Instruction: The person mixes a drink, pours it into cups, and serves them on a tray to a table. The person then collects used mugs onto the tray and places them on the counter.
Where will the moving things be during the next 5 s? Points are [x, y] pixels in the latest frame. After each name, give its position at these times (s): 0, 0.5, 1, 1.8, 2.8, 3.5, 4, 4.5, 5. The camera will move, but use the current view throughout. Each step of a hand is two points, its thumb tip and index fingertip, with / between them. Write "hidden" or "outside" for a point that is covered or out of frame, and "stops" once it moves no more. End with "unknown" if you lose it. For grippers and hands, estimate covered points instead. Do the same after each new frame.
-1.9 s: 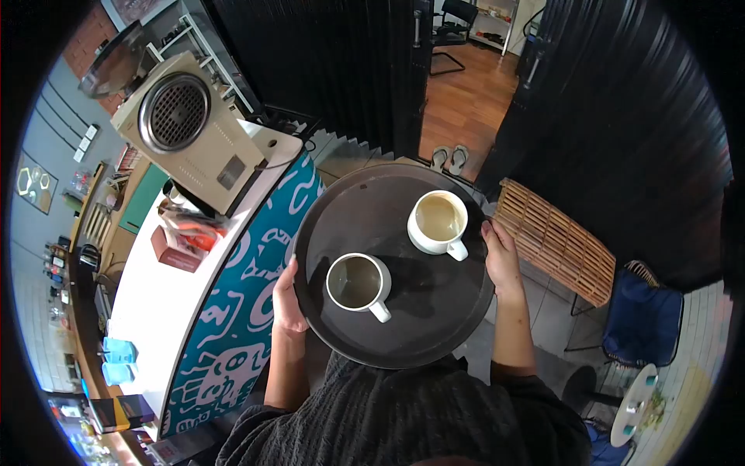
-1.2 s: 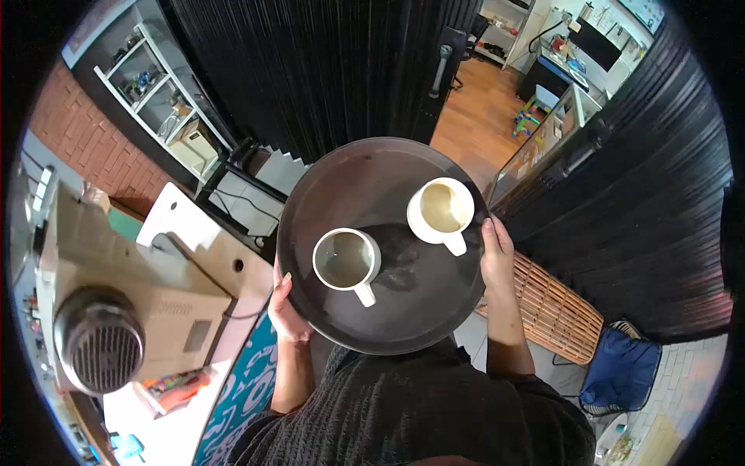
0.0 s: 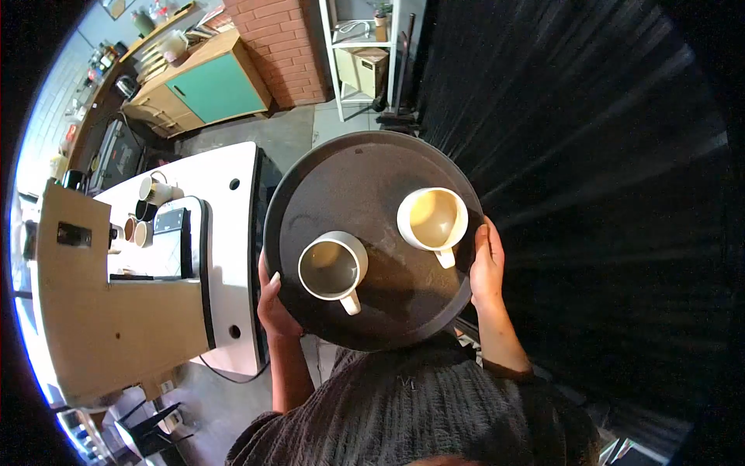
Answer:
round dark serving tray: [374, 240] [346, 152] [355, 67] [319, 15] [213, 51] [136, 116] [117, 149] [113, 196] [116, 222]
white mug with grey interior: [333, 267] [312, 167] [321, 62] [295, 12] [196, 55] [127, 119] [112, 145] [109, 195] [111, 221]
white mug with cream interior: [432, 220] [381, 108] [375, 27] outside [213, 24] [127, 94] [101, 140] [95, 191] [97, 223]
left hand: [279, 281]/[274, 240] [271, 196]/[264, 183] [283, 92]/[278, 89] [267, 24]/[261, 30] [180, 75]/[176, 82] [126, 135]/[123, 143] [122, 144]/[119, 158] [123, 192]/[122, 205] [125, 213]/[126, 226]
right hand: [483, 225]/[476, 212] [429, 102]/[421, 102] [415, 20]/[406, 25] outside [232, 11]/[226, 16] [137, 79]/[135, 87] [103, 129]/[103, 136] [92, 180]/[93, 187] [94, 212]/[94, 217]

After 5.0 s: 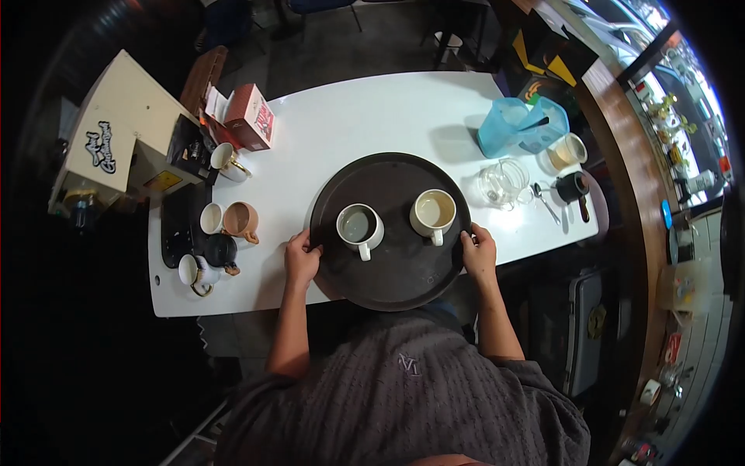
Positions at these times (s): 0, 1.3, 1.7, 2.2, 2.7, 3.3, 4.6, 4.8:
round dark serving tray: [390, 231] [388, 208] stops
white mug with grey interior: [360, 227] [366, 203] [355, 217] [273, 273] [247, 281] [247, 278] [242, 264] [244, 264]
white mug with cream interior: [432, 213] [434, 187] [432, 186] [337, 171] [262, 188] [258, 191] [253, 187] [253, 187]
left hand: [320, 247]/[309, 228] [368, 220]/[376, 229] [355, 241]/[367, 247] [274, 298]/[285, 300] [248, 304]/[260, 307] [246, 301]/[259, 301] [245, 288]/[255, 287] [246, 288]/[240, 288]
right hand: [464, 232]/[471, 223] [441, 214]/[444, 217] [437, 203]/[430, 217] [353, 182]/[354, 199] [274, 194]/[280, 208] [269, 195]/[274, 209] [314, 180]/[319, 181] [378, 171]/[384, 171]

